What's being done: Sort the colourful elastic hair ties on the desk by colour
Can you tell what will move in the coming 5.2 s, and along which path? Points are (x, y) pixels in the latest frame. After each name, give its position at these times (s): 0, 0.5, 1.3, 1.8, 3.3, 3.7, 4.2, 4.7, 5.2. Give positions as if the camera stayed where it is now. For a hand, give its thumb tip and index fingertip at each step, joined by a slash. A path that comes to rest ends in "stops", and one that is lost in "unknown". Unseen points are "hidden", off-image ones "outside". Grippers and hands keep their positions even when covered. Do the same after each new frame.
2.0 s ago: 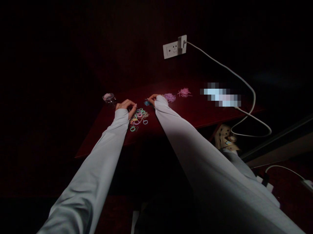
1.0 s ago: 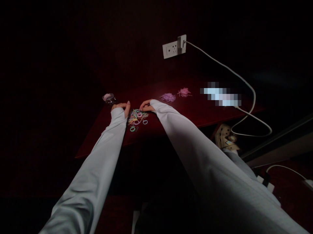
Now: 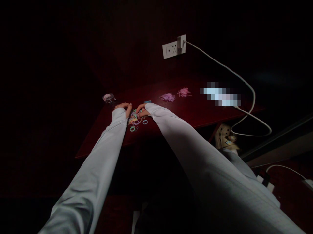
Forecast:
right hand: (135, 117)/(137, 114) (136, 114)/(138, 113) (134, 112)/(138, 110) (134, 113)/(136, 112) (136, 113)/(136, 113) (137, 112)/(137, 112) (135, 109)/(137, 109) stops

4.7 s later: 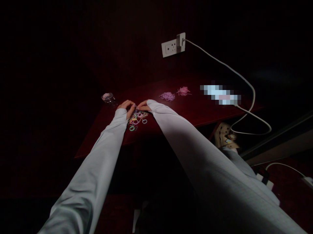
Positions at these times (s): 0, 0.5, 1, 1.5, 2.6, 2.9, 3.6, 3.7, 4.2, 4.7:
right hand: (134, 110)/(135, 110) (133, 110)/(135, 109) (131, 106)/(136, 109) (130, 106)/(137, 108) (130, 107)/(140, 108) (132, 106)/(141, 108) (149, 103)/(148, 101) (149, 103)/(148, 99) (153, 114)/(150, 105) (151, 122)/(150, 112)

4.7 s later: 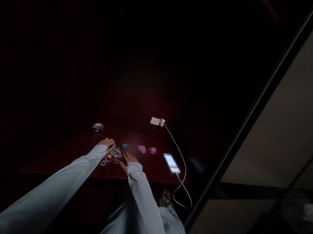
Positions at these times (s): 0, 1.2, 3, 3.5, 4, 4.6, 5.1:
left hand: (114, 144)/(115, 147) (117, 146)/(117, 148) (116, 147)/(115, 150) (118, 146)/(118, 149) (120, 144)/(119, 147) stops
right hand: (120, 163)/(123, 153) (119, 146)/(115, 149) (119, 147)/(118, 155) (118, 145)/(119, 153) (120, 141)/(122, 150) (124, 143)/(124, 149) (122, 143)/(123, 150)

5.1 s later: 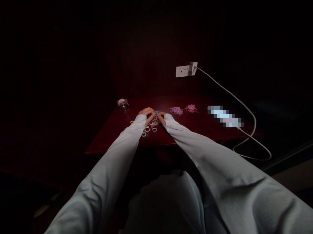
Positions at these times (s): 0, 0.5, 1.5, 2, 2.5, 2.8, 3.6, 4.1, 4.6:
thin blue hair tie: (156, 114) (156, 115) (157, 115) (161, 114) (160, 113) (165, 114) (160, 113) (160, 112) hidden
left hand: (154, 114)/(154, 116) (154, 113)/(153, 116) (152, 113)/(152, 116) (149, 110)/(150, 112) (153, 112)/(152, 116) (152, 113)/(152, 115) (154, 113)/(153, 119) (152, 111)/(153, 118) unknown
right hand: (153, 112)/(157, 119) (151, 112)/(157, 117) (157, 113)/(160, 117) (162, 111)/(164, 115) (158, 109)/(163, 115) (161, 109)/(166, 115) (160, 114)/(160, 115) (161, 111)/(162, 114) (157, 115)/(154, 113)

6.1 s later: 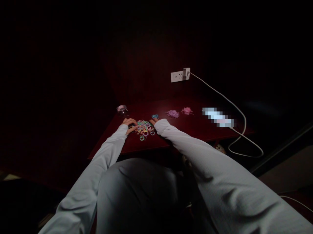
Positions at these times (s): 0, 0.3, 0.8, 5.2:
left hand: (137, 126)/(137, 126) (138, 124)/(137, 126) (136, 121)/(136, 125) (150, 119)/(150, 122)
right hand: (155, 127)/(150, 121) (155, 127)/(150, 122) (154, 124)/(149, 120) (151, 113)/(155, 119)

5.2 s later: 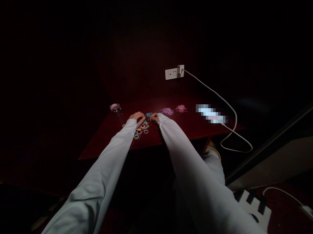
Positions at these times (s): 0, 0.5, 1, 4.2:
right hand: (145, 111)/(149, 118) (141, 117)/(146, 120) unknown

